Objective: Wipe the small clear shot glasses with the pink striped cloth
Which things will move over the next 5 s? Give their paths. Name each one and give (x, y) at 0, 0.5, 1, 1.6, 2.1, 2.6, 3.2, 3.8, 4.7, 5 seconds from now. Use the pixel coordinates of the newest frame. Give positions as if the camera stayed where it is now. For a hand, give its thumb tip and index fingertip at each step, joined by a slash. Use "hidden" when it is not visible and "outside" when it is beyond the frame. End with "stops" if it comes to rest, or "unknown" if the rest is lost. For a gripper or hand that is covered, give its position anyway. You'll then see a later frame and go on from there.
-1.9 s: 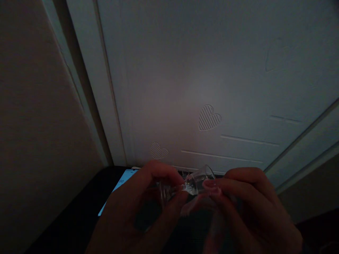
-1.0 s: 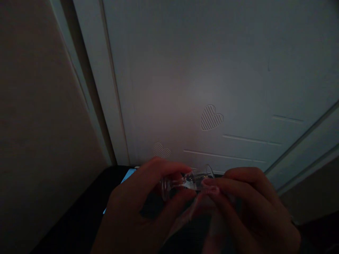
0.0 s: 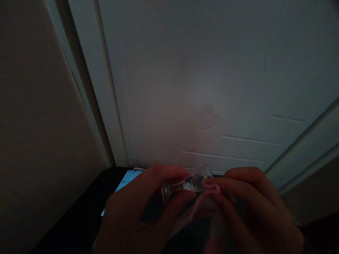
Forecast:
small clear stemmed shot glass: (188, 184) (187, 184) (188, 185) (187, 184) (188, 184) (189, 186) (195, 186) (191, 186) (191, 180) (192, 181)
pink striped cloth: (205, 209) (205, 209) (205, 209) (206, 209) (207, 209) (207, 215) (206, 214) (208, 212) (206, 209) (205, 210)
left hand: (187, 188)/(185, 181) (187, 188)/(185, 181) (190, 191)/(186, 184) (186, 191)/(181, 184) (188, 188)/(184, 181) (183, 189)/(184, 182) (190, 191)/(200, 181) (194, 192)/(188, 183) (188, 186)/(185, 171) (187, 186)/(179, 173)

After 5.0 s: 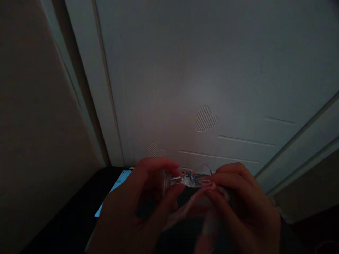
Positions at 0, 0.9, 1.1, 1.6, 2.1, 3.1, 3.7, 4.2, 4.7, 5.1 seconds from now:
small clear stemmed shot glass: (188, 179) (174, 174) (178, 177) (180, 182) (182, 179) (179, 183) (182, 184) (176, 181) (186, 184) (193, 188)
pink striped cloth: (200, 207) (197, 212) (197, 209) (195, 222) (193, 221) (195, 225) (194, 225) (187, 219) (191, 219) (201, 223)
left hand: (182, 184)/(174, 172) (176, 169)/(172, 162) (181, 169)/(177, 164) (187, 174)/(180, 166) (186, 167)/(181, 161) (188, 172)/(187, 160) (190, 169)/(185, 157) (179, 168)/(170, 154) (184, 174)/(175, 161) (192, 177)/(182, 165)
right hand: (212, 188)/(206, 187) (209, 189)/(202, 188) (211, 189)/(204, 186) (205, 195)/(199, 196) (204, 198)/(198, 199) (207, 198)/(203, 197) (209, 200)/(211, 206) (203, 198)/(195, 186) (211, 184)/(206, 182) (211, 189)/(202, 185)

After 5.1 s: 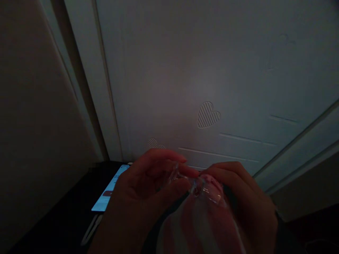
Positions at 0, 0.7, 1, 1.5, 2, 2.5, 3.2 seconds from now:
small clear stemmed shot glass: (195, 186) (187, 186) (186, 186) (186, 179) (185, 180) (185, 181) (190, 183)
pink striped cloth: (201, 221) (204, 222) (193, 221) (204, 214) (200, 222) (197, 223) (197, 226)
left hand: (193, 175)/(183, 162) (174, 167)/(182, 155) (179, 171)/(193, 156) (186, 183)/(184, 177) (189, 183)/(182, 178) (190, 182)/(181, 175) (193, 187)/(182, 184)
right hand: (212, 187)/(203, 183) (213, 190)/(201, 180) (208, 187)/(197, 181) (220, 181)/(216, 178) (215, 191)/(229, 200) (217, 195)/(217, 197) (219, 201)/(211, 194)

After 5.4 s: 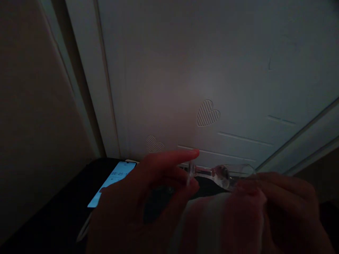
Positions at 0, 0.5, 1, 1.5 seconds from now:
small clear stemmed shot glass: (220, 176) (220, 181) (219, 177) (211, 178)
pink striped cloth: hidden (224, 225) (218, 225) (216, 224)
left hand: (189, 180)/(190, 159) (197, 187)/(193, 171) (183, 184)/(191, 158) (187, 187)/(189, 152)

